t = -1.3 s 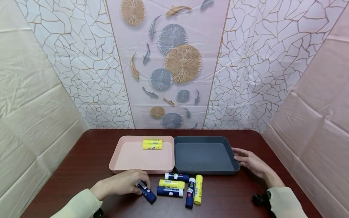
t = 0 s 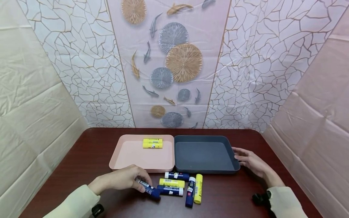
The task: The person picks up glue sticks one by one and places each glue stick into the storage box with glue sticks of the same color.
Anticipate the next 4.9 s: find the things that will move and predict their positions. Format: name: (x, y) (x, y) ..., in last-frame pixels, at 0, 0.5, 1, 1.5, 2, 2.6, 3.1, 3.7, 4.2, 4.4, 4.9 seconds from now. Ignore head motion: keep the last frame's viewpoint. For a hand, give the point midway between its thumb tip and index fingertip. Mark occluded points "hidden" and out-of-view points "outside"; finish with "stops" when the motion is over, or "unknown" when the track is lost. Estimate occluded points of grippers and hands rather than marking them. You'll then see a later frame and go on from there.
dark blue glue stick: (149, 189) (156, 182) (163, 175) (167, 168) (171, 164) (177, 157) (183, 148) (187, 140) (190, 139) (191, 136) (193, 138)
left hand: (153, 188) (160, 180) (168, 173) (172, 167) (176, 163) (181, 155) (187, 147) (192, 140) (194, 137) (195, 136) (197, 136)

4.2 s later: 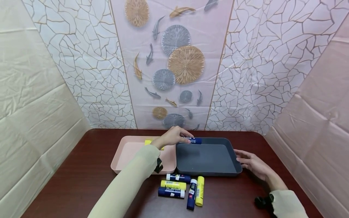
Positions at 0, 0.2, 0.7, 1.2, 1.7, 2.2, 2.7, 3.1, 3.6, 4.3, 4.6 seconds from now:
dark blue glue stick: (191, 140) (193, 138) (195, 140) (198, 140) (200, 141) (200, 142) (201, 144) (201, 146) (198, 146) stops
left hand: (195, 139) (196, 137) (199, 138) (202, 138) (204, 140) (205, 141) (206, 143) (205, 144) (203, 144) (204, 135) (198, 134)

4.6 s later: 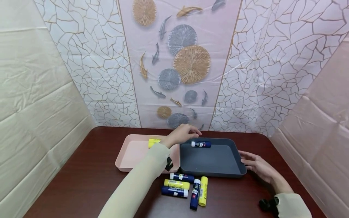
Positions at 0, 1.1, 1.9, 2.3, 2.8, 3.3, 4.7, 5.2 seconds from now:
left hand: (203, 135) (183, 157) (182, 178) (181, 184) (181, 188) (182, 192) (181, 195) (182, 189)

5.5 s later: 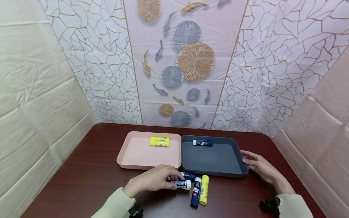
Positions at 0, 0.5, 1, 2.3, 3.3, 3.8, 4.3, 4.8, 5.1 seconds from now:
dark blue glue stick: (178, 183) (180, 177) (184, 168) (197, 147) (204, 141) (203, 142) (205, 143) stops
left hand: (184, 183) (186, 176) (189, 168) (201, 146) (208, 139) (208, 140) (209, 141) stops

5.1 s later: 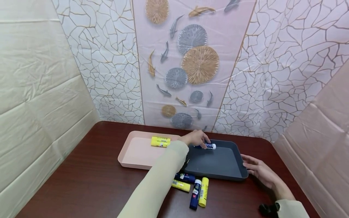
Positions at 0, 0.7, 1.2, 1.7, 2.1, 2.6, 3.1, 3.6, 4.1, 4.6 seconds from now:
left hand: (211, 145) (211, 146) (210, 148) (209, 147) (210, 145) (210, 142) (199, 142) (193, 150) (182, 159) (185, 175)

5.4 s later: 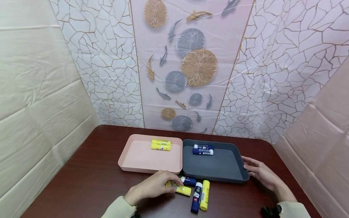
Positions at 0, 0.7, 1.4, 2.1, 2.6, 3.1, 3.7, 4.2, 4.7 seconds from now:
yellow glue stick: (179, 188) (176, 195) (173, 189) (166, 175) (161, 164) (160, 157) (161, 147) stops
left hand: (183, 187) (181, 195) (178, 189) (172, 175) (165, 164) (164, 156) (165, 146) stops

